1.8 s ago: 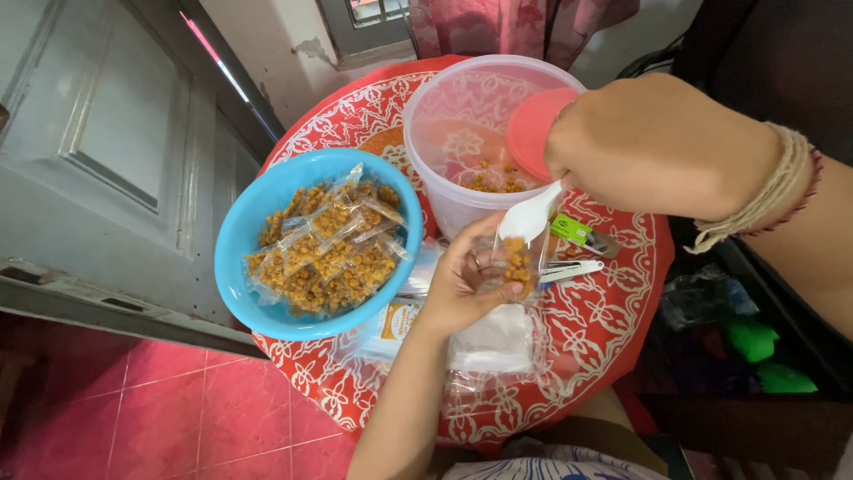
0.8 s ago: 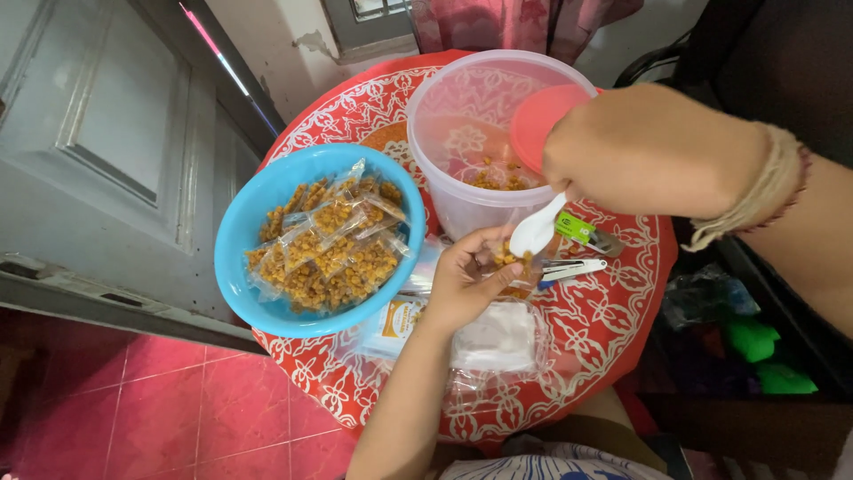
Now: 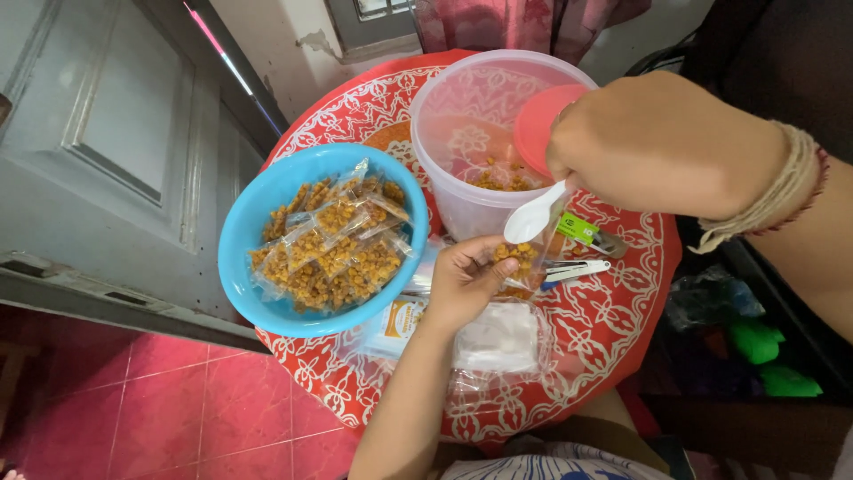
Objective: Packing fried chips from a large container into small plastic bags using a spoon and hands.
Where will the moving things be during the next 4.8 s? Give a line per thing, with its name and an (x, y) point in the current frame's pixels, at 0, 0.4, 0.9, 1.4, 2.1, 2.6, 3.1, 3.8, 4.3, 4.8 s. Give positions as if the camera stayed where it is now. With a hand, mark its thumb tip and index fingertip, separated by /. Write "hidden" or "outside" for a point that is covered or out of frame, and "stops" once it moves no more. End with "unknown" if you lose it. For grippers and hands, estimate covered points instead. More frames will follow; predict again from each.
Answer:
white plastic spoon: (544, 207) (538, 200) (517, 166) (507, 175) (493, 187) hidden hidden hidden hidden hidden
small clear plastic bag of chips: (520, 253) (515, 250) (504, 256) (505, 261) (509, 263) (508, 258) (506, 256) (510, 264) stops
left hand: (517, 263)/(514, 240) (516, 261)/(511, 238) (513, 260)/(510, 242) (509, 262)/(503, 239) (516, 259)/(511, 254) (505, 241)/(497, 236) (496, 232)/(495, 234) (499, 239)/(499, 234) (491, 238)/(494, 225) (490, 238)/(496, 223)
right hand: (600, 165)/(606, 180) (580, 168)/(592, 172) (561, 136)/(537, 99) (531, 252)/(520, 216) (525, 227)/(509, 234) (517, 235)/(512, 235) (518, 227)/(514, 236) (517, 229)/(514, 241) (519, 233)/(514, 226) (519, 233)/(514, 223)

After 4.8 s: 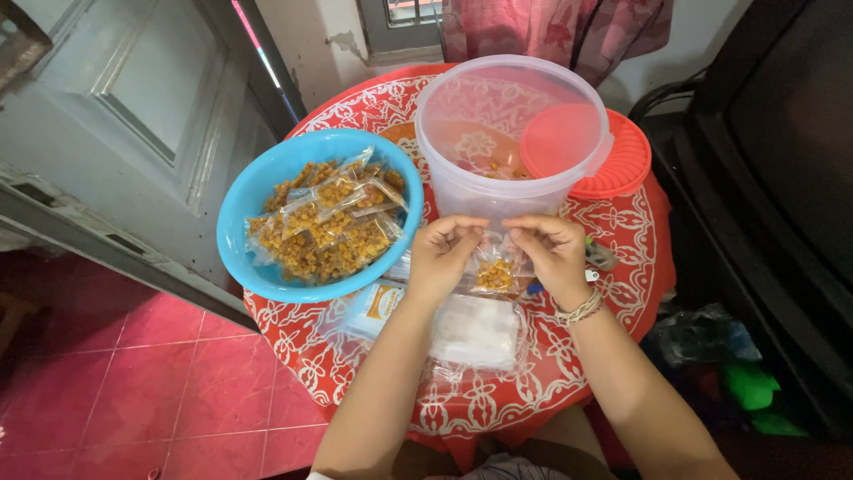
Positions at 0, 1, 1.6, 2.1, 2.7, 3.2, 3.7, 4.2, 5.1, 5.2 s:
white plastic spoon: hidden hidden hidden hidden (515, 158) (499, 166) (487, 172) (490, 176) (499, 188) (500, 186)
small clear plastic bag of chips: (496, 264) (496, 264) (492, 258) (495, 257) (467, 227) (455, 227) (448, 223) (457, 229) stops
left hand: (481, 232)/(488, 218) (488, 240)/(487, 221) (490, 234)/(485, 221) (507, 267)/(504, 248) (474, 231)/(469, 215) (481, 232)/(463, 215) (468, 231)/(455, 216) (457, 243)/(458, 218) stops
right hand: (510, 231)/(506, 220) (512, 231)/(505, 225) (499, 240)/(500, 222) (509, 232)/(513, 225) (524, 164)/(512, 160) (501, 189)/(498, 175) (507, 169)/(500, 167) (505, 165)/(498, 169) (515, 195)/(504, 200) (513, 190)/(499, 196)

